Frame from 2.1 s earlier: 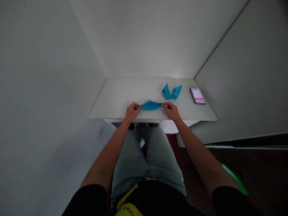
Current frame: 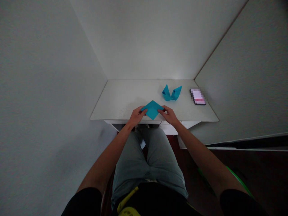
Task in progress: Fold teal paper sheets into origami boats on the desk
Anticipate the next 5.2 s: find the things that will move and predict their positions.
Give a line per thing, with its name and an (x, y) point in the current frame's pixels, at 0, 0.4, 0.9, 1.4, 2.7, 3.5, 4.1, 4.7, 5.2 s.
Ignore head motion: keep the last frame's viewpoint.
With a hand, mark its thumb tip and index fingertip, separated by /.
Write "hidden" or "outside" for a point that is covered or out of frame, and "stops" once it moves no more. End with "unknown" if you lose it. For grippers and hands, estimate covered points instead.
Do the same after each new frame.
teal paper boat: (153, 110) (155, 112) (150, 106) (151, 108) (148, 110) (149, 109) (148, 103) (147, 105) (147, 109)
left hand: (147, 110)/(148, 108) (152, 109)/(153, 109) (149, 108)/(147, 107) (152, 114)/(150, 106) (145, 108)/(148, 104) (146, 106)/(147, 108) (139, 101)/(138, 105) (136, 100)/(139, 106) (138, 101)/(139, 107)
right hand: (157, 111)/(157, 110) (159, 109)/(158, 109) (155, 107)/(156, 106) (148, 110)/(147, 103) (153, 108)/(150, 104) (151, 107)/(152, 109) (158, 102)/(161, 105) (158, 101)/(156, 109) (155, 116)/(155, 114)

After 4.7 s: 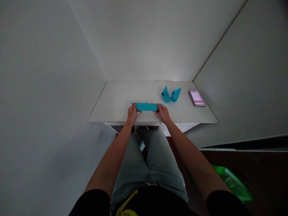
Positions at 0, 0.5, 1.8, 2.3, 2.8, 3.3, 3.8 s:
teal paper boat: (147, 107) (147, 110) hidden (186, 91) stops
teal origami paper sheet: (166, 95) (166, 95) (166, 95) (176, 96) (175, 95) (166, 98) (143, 105)
left hand: (135, 101)/(138, 107) (137, 102)/(139, 109) (132, 102)/(134, 101) (134, 102)/(136, 102) (136, 102)/(138, 103) (139, 102)/(140, 104) (142, 107)/(138, 100)
right hand: (158, 103)/(156, 110) (155, 118)/(154, 115) unknown

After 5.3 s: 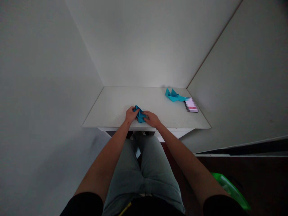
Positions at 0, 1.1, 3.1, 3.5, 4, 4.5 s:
left hand: (139, 109)/(137, 109) (139, 102)/(138, 107) unknown
right hand: (144, 118)/(140, 113) (146, 115)/(143, 113) (148, 113)/(146, 110) (146, 113)/(149, 111) (144, 117)/(146, 111) (143, 117)/(145, 114)

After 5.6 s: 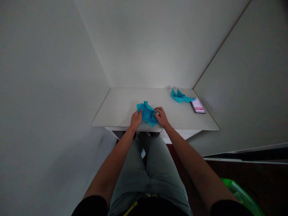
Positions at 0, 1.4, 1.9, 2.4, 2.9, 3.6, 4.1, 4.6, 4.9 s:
teal origami paper sheet: (148, 114) (139, 115) (135, 121) (136, 123) (134, 121) (143, 122) (146, 123) stops
left hand: (141, 109)/(143, 113) (145, 114)/(141, 110) (142, 119)/(140, 113) (143, 124)/(145, 118) (139, 116)/(138, 110) (142, 114)/(136, 107) (137, 108)/(135, 106) (134, 106)/(134, 106) (138, 109)/(136, 105)
right hand: (154, 114)/(155, 115) (157, 111)/(160, 110) (154, 111)/(155, 111) (145, 118)/(144, 114) (146, 115)/(147, 109) (146, 116)/(148, 110) (154, 118)/(152, 111) (154, 117)/(153, 111) (155, 116)/(154, 110)

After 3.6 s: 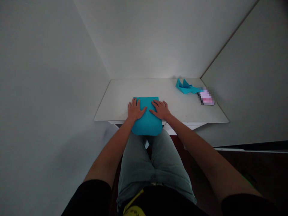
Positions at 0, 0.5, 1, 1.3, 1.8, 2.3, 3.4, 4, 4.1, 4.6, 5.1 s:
teal origami paper sheet: (147, 116) (150, 116) (150, 115) (151, 115) (152, 115) (152, 107) (151, 102) (151, 102) (149, 101) (144, 101) (126, 101)
left hand: (146, 107)/(139, 100) (140, 101)/(138, 99) (136, 99)/(136, 99) (141, 102)/(139, 98) (147, 107)/(145, 101) (148, 95)/(141, 90) (151, 96)/(146, 92) (146, 104)/(142, 98) (146, 104)/(142, 97) (140, 105)/(135, 97) (149, 95)/(147, 90)
right hand: (150, 109)/(152, 102) (158, 111)/(156, 104) (158, 110)/(157, 104) (160, 109)/(158, 103) (152, 105)/(152, 99) (149, 98)/(152, 91) (149, 93)/(152, 88) (150, 94)/(152, 89) (149, 99)/(150, 93) (168, 111)/(167, 104) (166, 111)/(165, 104)

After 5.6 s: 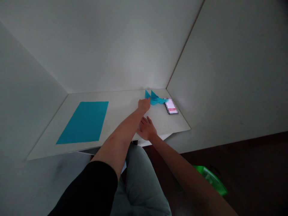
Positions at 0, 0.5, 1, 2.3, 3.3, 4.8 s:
teal paper boat: (150, 99) (137, 109) (126, 118) (123, 122) (121, 116) (131, 121)
left hand: (149, 103)/(149, 100) (133, 110)/(136, 112) (123, 126)/(124, 123) (111, 115)/(113, 118) (119, 117)/(119, 119) (128, 126)/(128, 128)
right hand: (134, 128)/(135, 119) (136, 126)/(135, 118) (131, 116)/(134, 116) (132, 119)/(132, 120) (128, 121)/(131, 120) (130, 115)/(131, 114)

